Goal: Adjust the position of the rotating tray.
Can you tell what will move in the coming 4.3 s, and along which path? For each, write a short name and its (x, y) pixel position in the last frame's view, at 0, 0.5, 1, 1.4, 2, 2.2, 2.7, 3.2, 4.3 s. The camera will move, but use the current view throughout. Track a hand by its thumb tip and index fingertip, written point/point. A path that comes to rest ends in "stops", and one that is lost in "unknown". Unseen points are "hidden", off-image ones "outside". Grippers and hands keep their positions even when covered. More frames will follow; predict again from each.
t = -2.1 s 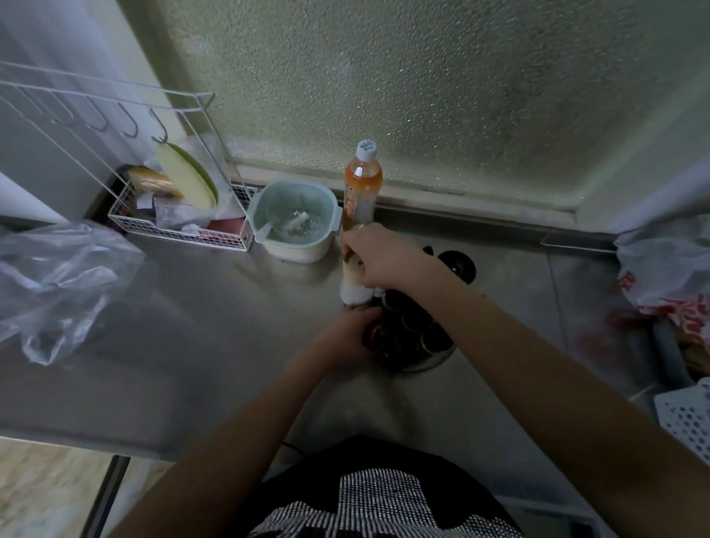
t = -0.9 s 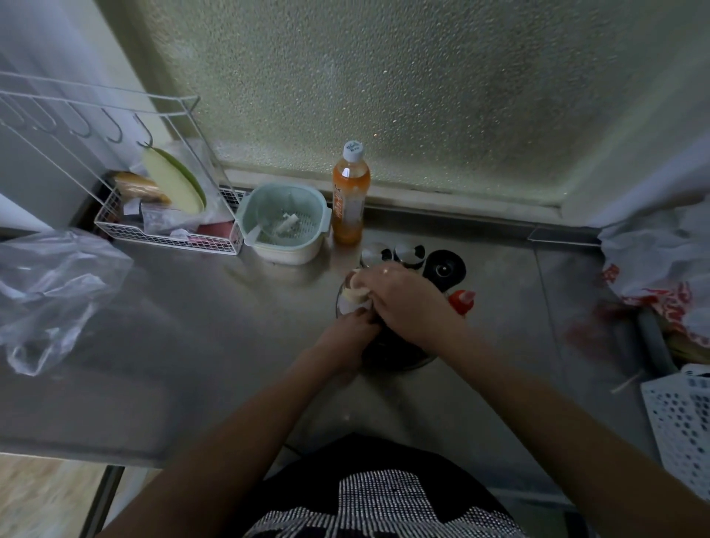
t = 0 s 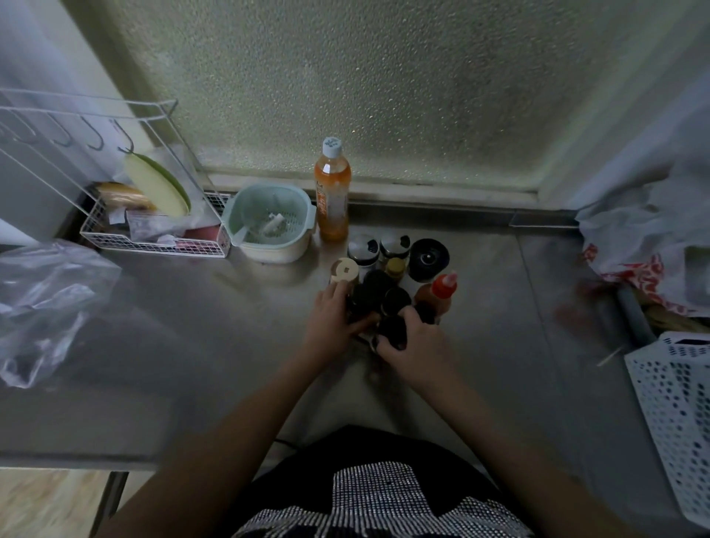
small yellow-capped bottle: (394, 268) (394, 268) (394, 268) (394, 268) (394, 268) (394, 268) (398, 262) (409, 308) (369, 329)
black-lidded spice jar: (423, 315) (423, 315) (405, 325) (402, 319) stops
black-lidded spice jar: (392, 329) (382, 324) (377, 321) (386, 300) stops
left hand: (374, 316)/(356, 289) (370, 326)/(358, 282) (379, 340)/(362, 289) (354, 334)/(334, 304) (359, 347)/(354, 343) (365, 350)/(362, 346) (372, 356)/(372, 351) (370, 352)/(370, 343) (369, 348)/(366, 318)
right hand: (377, 334)/(395, 317) (383, 337)/(391, 303) (389, 340)/(403, 314) (412, 351)/(423, 344) (425, 319)/(441, 290) (449, 259)/(451, 246) (396, 270)/(391, 254) (409, 310)/(413, 291) (389, 346)/(390, 349)

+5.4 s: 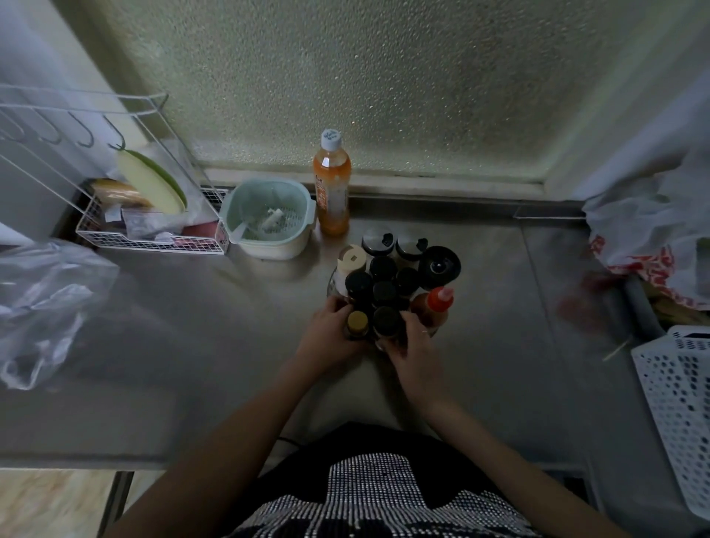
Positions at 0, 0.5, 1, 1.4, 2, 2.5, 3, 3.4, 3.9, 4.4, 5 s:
small yellow-capped bottle: (357, 325) (355, 323) (357, 324) (351, 319) (353, 327) (364, 328) (366, 326) stops
red-capped sauce bottle: (434, 305) (434, 305) (434, 305) (434, 305) (434, 305) (447, 285) (437, 293) stops
black-lidded spice jar: (386, 323) (405, 324) (409, 318) (395, 326) (416, 313) (420, 321) (414, 326) (404, 326) (412, 317) stops
left hand: (369, 339)/(359, 314) (365, 340)/(360, 312) (368, 341)/(361, 313) (366, 336)/(357, 317) (367, 346)/(363, 322) (373, 344)/(362, 316) (372, 343)/(368, 315) (376, 348)/(365, 311) (369, 348)/(361, 314) (366, 348)/(357, 315) (358, 346)/(355, 332)
right hand: (383, 338)/(394, 314) (393, 334)/(414, 313) (400, 337)/(420, 321) (382, 336)/(401, 311) (403, 333)/(425, 315) (431, 292)/(443, 280) (409, 331)/(424, 321) (392, 343)/(408, 319) (406, 334)/(415, 323) (405, 337)/(408, 339) (413, 355)/(412, 342)

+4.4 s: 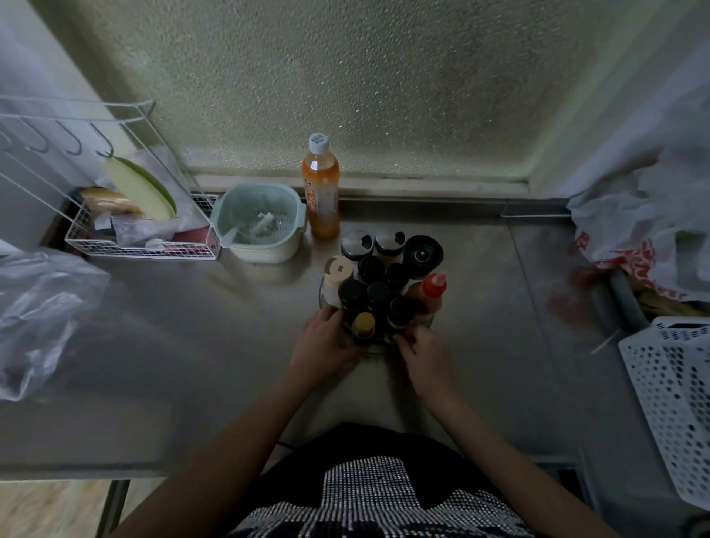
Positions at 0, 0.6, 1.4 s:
round rotating tray: (375, 304) (375, 304) (383, 249)
left hand: (359, 348)/(349, 316) (351, 346)/(348, 333) (357, 276)/(359, 268)
right hand: (398, 336)/(400, 337) (405, 353)/(404, 341) (410, 280)/(408, 285)

